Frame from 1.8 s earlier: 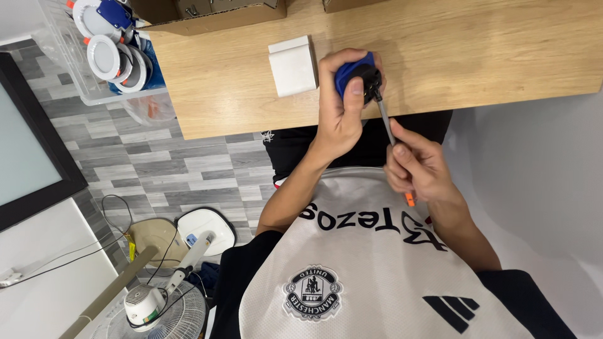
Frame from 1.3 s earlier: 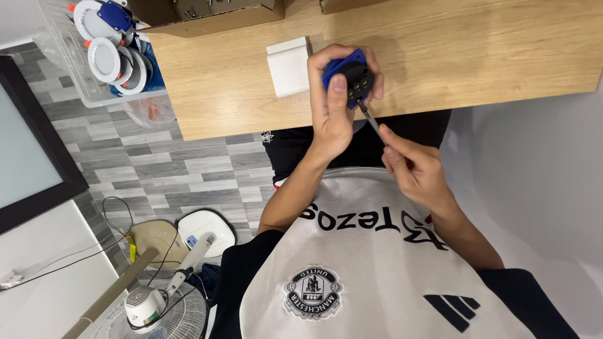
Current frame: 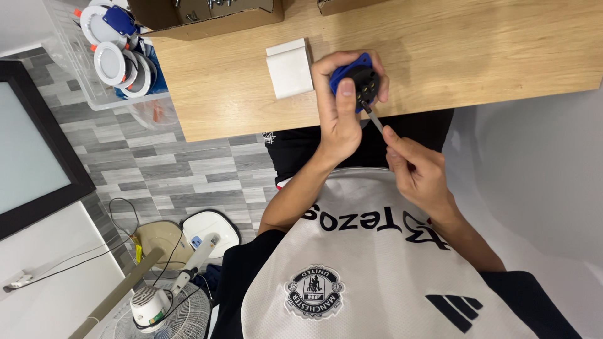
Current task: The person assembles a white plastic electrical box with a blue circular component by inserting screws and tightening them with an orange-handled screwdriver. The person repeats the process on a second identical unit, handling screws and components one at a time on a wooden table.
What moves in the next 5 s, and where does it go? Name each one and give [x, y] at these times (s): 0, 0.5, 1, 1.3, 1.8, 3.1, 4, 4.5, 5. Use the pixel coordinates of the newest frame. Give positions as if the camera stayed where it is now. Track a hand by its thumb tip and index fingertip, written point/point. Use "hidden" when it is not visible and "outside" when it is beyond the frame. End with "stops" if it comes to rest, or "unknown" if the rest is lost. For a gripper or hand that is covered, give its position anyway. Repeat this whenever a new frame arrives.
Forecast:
blue round socket with flip lid and black back: [355, 83] [357, 84] [303, 99] [297, 119] [313, 137] [369, 149] [364, 141] [367, 139] [361, 134]
orange-handled screwdriver: [389, 141] [386, 147] [408, 135] [433, 92] [415, 66] stops
left hand: [351, 88]/[358, 68] [357, 93]/[361, 72] [295, 121]/[296, 85] [298, 153]/[287, 99] [307, 166]/[319, 117] [351, 142]/[384, 129] [341, 129]/[362, 129] [345, 129]/[362, 133] [345, 137]/[362, 122]
right hand: [392, 153]/[388, 134] [391, 161]/[386, 136] [413, 149]/[397, 129] [431, 95]/[418, 87] [425, 63]/[395, 63] [420, 109]/[425, 137] [362, 171]/[370, 133] [379, 152]/[373, 120] [354, 158]/[366, 126]

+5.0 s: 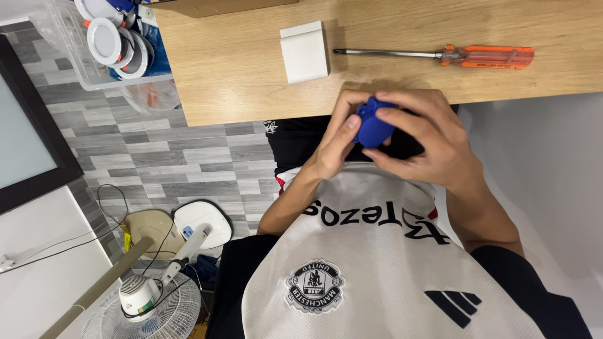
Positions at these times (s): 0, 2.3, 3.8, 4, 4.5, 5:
white plastic electrical box: [304, 53] [304, 53] [370, 95] [363, 100] [371, 105] [380, 112]
right hand: [365, 148]/[382, 114] [395, 108]/[396, 105] [381, 129]/[408, 72] [368, 132]/[394, 85] [393, 136]/[400, 67] [374, 147]/[404, 94]

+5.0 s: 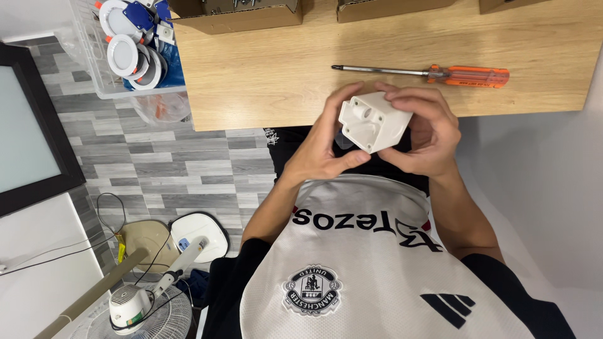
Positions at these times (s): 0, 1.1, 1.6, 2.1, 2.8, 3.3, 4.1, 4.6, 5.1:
white plastic electrical box: [374, 121] [439, 66] hidden hidden hidden hidden hidden hidden hidden
white electrical box with blue socket lid: hidden hidden hidden hidden hidden hidden [169, 59] [173, 111] [335, 121]
left hand: [371, 160]/[359, 88] [371, 124]/[354, 81] [369, 119]/[350, 74] [353, 124]/[339, 88] [177, 21]/outside [214, 16]/[215, 22] [198, 54]/[154, 51] [213, 138]/[147, 100] [342, 139]/[344, 108]
right hand: [368, 153]/[395, 105] [423, 108]/[491, 32] unknown

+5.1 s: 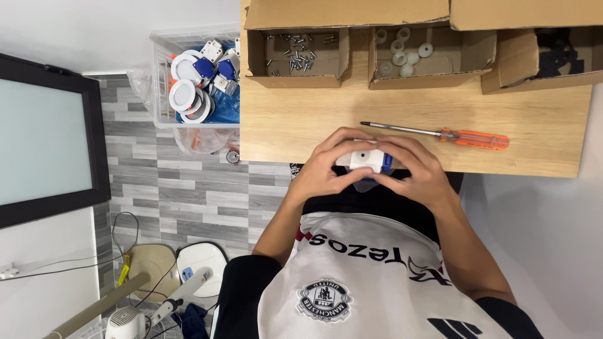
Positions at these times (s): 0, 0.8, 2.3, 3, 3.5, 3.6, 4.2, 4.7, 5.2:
white electrical box with blue socket lid: [369, 160] [376, 160] stops
white plastic cable gland cap: [363, 154] hidden hidden hidden hidden hidden [369, 153] [373, 141] hidden
left hand: [374, 175]/[378, 150] [372, 167]/[386, 161] [368, 158]/[385, 161] [376, 161]/[382, 154] [379, 162]/[386, 154] [381, 162]/[384, 154] [386, 173]/[383, 154] [387, 150]/[387, 140] [403, 117]/[399, 109]

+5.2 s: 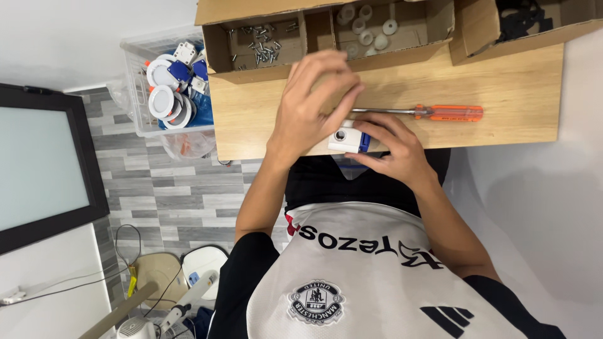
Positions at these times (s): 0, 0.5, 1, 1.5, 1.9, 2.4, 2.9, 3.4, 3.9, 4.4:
orange-handled screwdriver: [410, 112] [411, 111] [458, 121] [444, 130] [438, 134] stops
white electrical box with blue socket lid: [349, 140] [348, 136] [338, 109] stops
left hand: [363, 96]/[358, 88] [372, 160]/[363, 134] [360, 127]/[352, 102] stops
right hand: [349, 158]/[357, 130] [428, 124]/[445, 105] [496, 132]/[509, 122] [484, 136]/[495, 127] [478, 121]/[476, 131] [454, 136]/[471, 120] [471, 124]/[471, 121] [480, 139]/[476, 120] [458, 141]/[478, 123] [462, 135]/[477, 124]

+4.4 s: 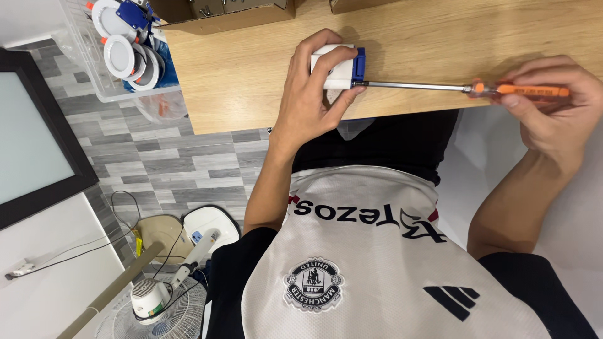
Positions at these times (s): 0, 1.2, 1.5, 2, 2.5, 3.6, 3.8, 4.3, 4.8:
orange-handled screwdriver: [464, 89] [464, 92] [463, 92] [464, 93] [468, 91] [476, 95] [481, 100] [492, 85] [501, 77]
left hand: [366, 89]/[355, 56] [366, 89]/[355, 57] [365, 89]/[355, 56] [357, 93]/[355, 56] [356, 92]/[353, 53] [363, 90]/[353, 64] [362, 97]/[358, 94] [252, 4]/[239, 18] [369, 92]/[349, 50]
right hand: [496, 90]/[518, 74] [502, 88]/[517, 75] [511, 79]/[510, 66] [496, 96]/[518, 70] [492, 98]/[526, 74] [511, 94]/[531, 77] [531, 103]/[548, 83] [551, 101]/[560, 86] [574, 85]/[576, 64]

